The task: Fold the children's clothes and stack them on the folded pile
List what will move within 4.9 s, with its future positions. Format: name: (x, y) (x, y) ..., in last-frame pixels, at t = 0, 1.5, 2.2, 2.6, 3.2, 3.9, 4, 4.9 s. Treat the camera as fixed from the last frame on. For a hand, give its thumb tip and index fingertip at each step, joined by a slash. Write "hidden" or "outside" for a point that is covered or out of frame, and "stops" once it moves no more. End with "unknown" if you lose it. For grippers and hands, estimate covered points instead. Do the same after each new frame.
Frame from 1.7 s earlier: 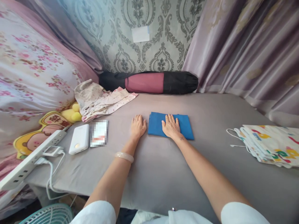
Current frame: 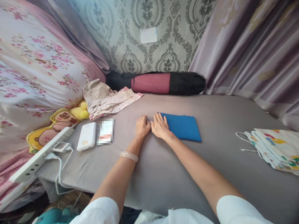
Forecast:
left hand: (147, 122)/(148, 117) (163, 131)/(164, 123) (163, 131)/(163, 123) (162, 129)/(163, 123) (174, 129)/(171, 122) (166, 115)/(165, 115) (163, 114)/(162, 114) (163, 114)/(164, 113)
right hand: (153, 122)/(155, 115) (172, 121)/(173, 116) (184, 121)/(187, 116) (186, 124)/(190, 119) (180, 126)/(182, 121) (186, 117)/(184, 118) (188, 116)/(185, 117) (193, 118)/(188, 115)

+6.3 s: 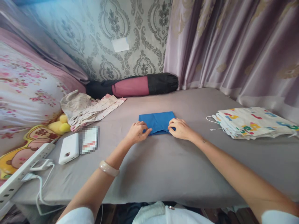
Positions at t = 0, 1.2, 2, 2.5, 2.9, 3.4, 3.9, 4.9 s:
left hand: (150, 130)/(149, 131) (156, 121)/(155, 116) (155, 118)/(150, 114) (150, 121)/(146, 116) (135, 115)/(136, 115) (127, 116)/(129, 117) (126, 118)/(126, 117) (126, 119)/(125, 117)
right hand: (170, 128)/(167, 129) (158, 121)/(157, 116) (160, 119)/(162, 113) (165, 118)/(167, 113) (163, 117)/(166, 112) (157, 117)/(161, 112) (154, 119)/(158, 114) (135, 121)/(138, 115)

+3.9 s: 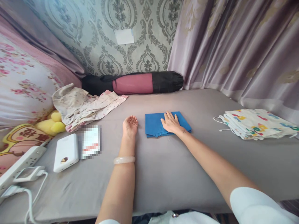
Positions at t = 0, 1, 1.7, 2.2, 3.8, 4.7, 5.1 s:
blue garment: (166, 124) (168, 123) (167, 123) (168, 124) (165, 124) (173, 121) (211, 114)
left hand: (131, 118)/(131, 116) (131, 118)/(130, 116) (131, 118)/(131, 117) (150, 118)/(149, 115) (148, 117)/(144, 120) (163, 112)/(158, 113) (200, 108)/(195, 109)
right hand: (161, 119)/(164, 114) (142, 121)/(144, 114) (142, 127)/(143, 120) (156, 119)/(156, 113) (181, 118)/(180, 121) (191, 116)/(193, 117) (233, 109)/(234, 111)

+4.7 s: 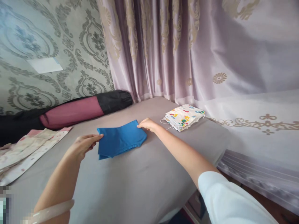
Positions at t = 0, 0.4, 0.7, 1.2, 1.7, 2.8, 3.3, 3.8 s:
blue garment: (121, 139) (150, 121) (179, 108) (188, 107) (186, 111) (187, 112) hidden hidden
left hand: (105, 135)/(101, 138) (136, 120)/(133, 122) (167, 110)/(164, 112) (177, 111)/(175, 113) (174, 117)/(173, 119) (98, 155)/(100, 153) (96, 155)/(98, 154) (96, 155)/(98, 153)
right hand: (137, 128)/(139, 127) (164, 112)/(164, 113) (189, 101)/(188, 101) (197, 104)/(197, 101) (192, 109)/(192, 108) (178, 107)/(180, 105) unknown

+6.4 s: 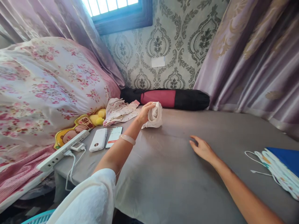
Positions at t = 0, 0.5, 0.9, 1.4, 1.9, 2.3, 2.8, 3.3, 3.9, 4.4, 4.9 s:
white patterned long-sleeve child's shirt: (154, 116) (171, 129) (173, 126) (181, 125) (192, 121) (197, 117) (189, 114) (186, 116) (198, 124) (179, 158) (178, 154)
left hand: (156, 104)/(156, 105) (180, 117)/(178, 119) (162, 134)/(160, 134) (172, 128)/(170, 128) (173, 116)/(172, 119) (168, 80)/(168, 83) (166, 89)/(166, 92) (166, 93)/(165, 94) (163, 90)/(160, 92) (164, 124)/(164, 126) (165, 123)/(164, 123)
right hand: (191, 141)/(188, 137) (182, 122)/(181, 122) (186, 116)/(185, 116) (197, 113)/(196, 113) (220, 110)/(217, 110) (253, 92)/(241, 88) (233, 96)/(230, 100) (223, 98)/(222, 101) (260, 93)/(254, 99) (199, 130)/(201, 133) (195, 129)/(197, 131)

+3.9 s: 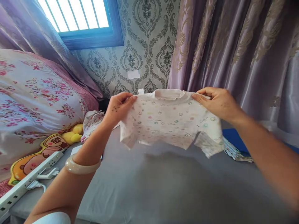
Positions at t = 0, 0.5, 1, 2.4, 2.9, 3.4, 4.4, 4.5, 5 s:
white patterned long-sleeve child's shirt: (167, 120) (163, 155) (163, 152) (163, 150) (164, 149) (162, 149) stops
left hand: (137, 98)/(136, 100) (146, 128)/(146, 129) (147, 127)/(146, 127) (127, 133)/(125, 134) (122, 142)/(121, 142) unknown
right hand: (193, 95)/(194, 98) (174, 127)/(176, 129) (172, 127)/(174, 128) (197, 137)/(196, 140) unknown

